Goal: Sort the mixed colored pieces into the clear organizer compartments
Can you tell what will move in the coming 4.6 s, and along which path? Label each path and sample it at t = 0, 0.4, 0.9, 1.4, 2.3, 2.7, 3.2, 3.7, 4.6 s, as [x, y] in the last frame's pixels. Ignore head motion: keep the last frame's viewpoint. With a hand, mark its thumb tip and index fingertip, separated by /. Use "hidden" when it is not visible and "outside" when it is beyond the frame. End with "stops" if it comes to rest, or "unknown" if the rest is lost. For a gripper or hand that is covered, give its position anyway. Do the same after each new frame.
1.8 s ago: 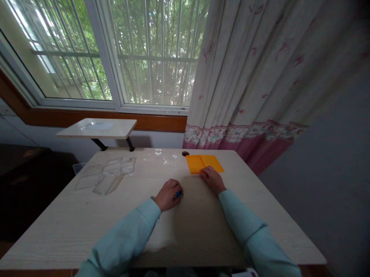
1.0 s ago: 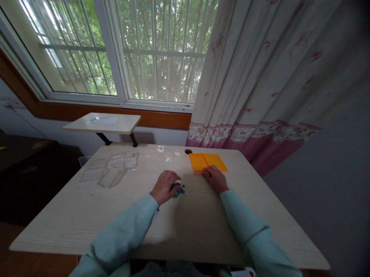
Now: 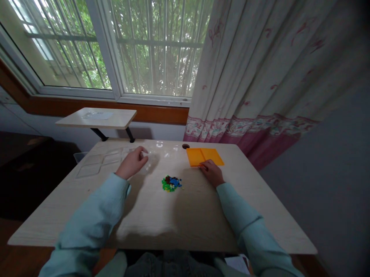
clear hinged plastic box: [143, 159] [174, 154] [178, 156] [177, 158] [175, 157] [175, 158] [175, 155] [182, 160] [185, 162]
left hand: [147, 158]/[147, 154] [180, 150]/[177, 146] [185, 150]/[178, 146] [165, 160]/[175, 159] [162, 164]/[172, 162] [161, 154]/[170, 154] [167, 162]/[169, 159] [183, 171]/[179, 169] [178, 168]/[180, 167]
right hand: [201, 166]/[200, 165] [199, 169]/[201, 170] [195, 170]/[196, 168] [206, 174]/[200, 168] [206, 170]/[206, 171] [206, 170]/[205, 169] [206, 180]/[206, 177] [200, 173]/[199, 170] [198, 174]/[196, 172]

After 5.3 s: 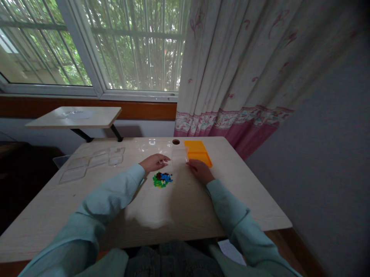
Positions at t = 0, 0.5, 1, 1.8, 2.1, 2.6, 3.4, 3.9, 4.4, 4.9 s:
clear hinged plastic box: [99, 158] [99, 158] [97, 159] [124, 148] [157, 155] [161, 155] [158, 157] stops
clear hinged plastic box: [73, 169] [73, 169] [73, 169] [73, 169] [73, 169] [73, 169] [72, 166] [73, 166] [134, 157] [142, 156]
left hand: [166, 165]/[170, 161] [119, 165]/[117, 159] [102, 167]/[99, 160] [126, 159]/[129, 155] [156, 163]/[161, 162] [164, 168]/[169, 165] [88, 175]/[78, 171] [90, 170]/[85, 172] [144, 163]/[142, 164] [152, 165]/[151, 167]

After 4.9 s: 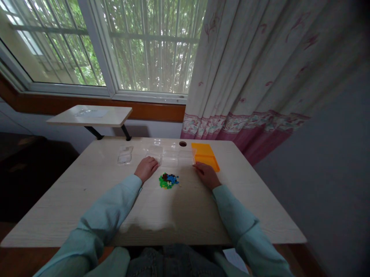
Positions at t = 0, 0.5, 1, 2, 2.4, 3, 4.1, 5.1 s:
small clear plastic box: [125, 155] [128, 153] [125, 154] [138, 157] [143, 157] stops
left hand: [158, 166]/[157, 167] [138, 157]/[139, 152] [129, 162]/[130, 160] [139, 167]/[143, 164] [144, 168]/[148, 165] [146, 168]/[148, 164] [165, 171]/[171, 164] [159, 167]/[164, 159]
right hand: [197, 169]/[193, 166] [197, 169]/[193, 166] [198, 169]/[193, 166] [198, 169]/[194, 166] [201, 168]/[198, 165] [202, 168]/[199, 165] [181, 158]/[178, 149] [205, 160]/[201, 156]

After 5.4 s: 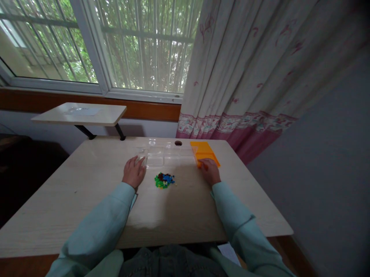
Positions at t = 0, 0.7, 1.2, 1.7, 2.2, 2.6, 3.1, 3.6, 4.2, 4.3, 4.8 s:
left hand: [144, 167]/[144, 158] [146, 169]/[147, 161] [146, 169]/[147, 162] [146, 169]/[147, 162] [162, 184]/[162, 170] [162, 182]/[165, 174] [161, 180]/[167, 176] [158, 179]/[163, 176] [160, 187]/[163, 174] [161, 186]/[164, 175] [160, 182]/[165, 178]
right hand: [203, 165]/[199, 161] [200, 167]/[198, 158] [200, 167]/[196, 164] [200, 168]/[196, 160] [167, 187]/[166, 173] [165, 184]/[163, 176] [169, 180]/[167, 177] [167, 183]/[165, 178] [168, 186]/[165, 178] [168, 185]/[164, 179] [167, 182]/[165, 179]

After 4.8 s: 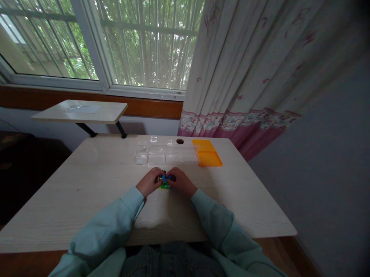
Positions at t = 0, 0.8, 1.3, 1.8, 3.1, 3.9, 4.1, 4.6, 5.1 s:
left hand: [161, 181]/[167, 176] [157, 189]/[163, 172] [162, 192]/[165, 171] [165, 190]/[168, 172] [155, 175]/[159, 167] [159, 174]/[166, 170] [160, 174]/[166, 170] stops
right hand: [169, 181]/[166, 178] [170, 191]/[169, 175] [169, 191]/[168, 175] [169, 188]/[167, 174] [177, 173]/[173, 169] [173, 175]/[169, 172] [172, 176]/[169, 173] stops

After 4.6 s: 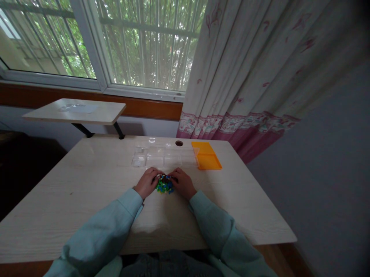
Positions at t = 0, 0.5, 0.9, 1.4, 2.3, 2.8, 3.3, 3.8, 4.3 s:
small dark piece: hidden hidden [172, 173] [172, 172] [174, 169] [175, 165] [173, 162] hidden hidden
left hand: [160, 177]/[165, 174] [160, 177]/[164, 176] [161, 176]/[163, 175] [160, 174]/[161, 175] [159, 171]/[158, 166] [159, 171]/[160, 171] [158, 170]/[157, 175] [157, 169]/[156, 176] [159, 171]/[161, 177]
right hand: [170, 179]/[168, 176] [171, 178]/[169, 177] [173, 173]/[172, 174] [174, 171]/[173, 172] [177, 169]/[177, 170] [178, 166]/[177, 167] [176, 162]/[176, 162] [164, 176]/[161, 172] [165, 174]/[161, 172]

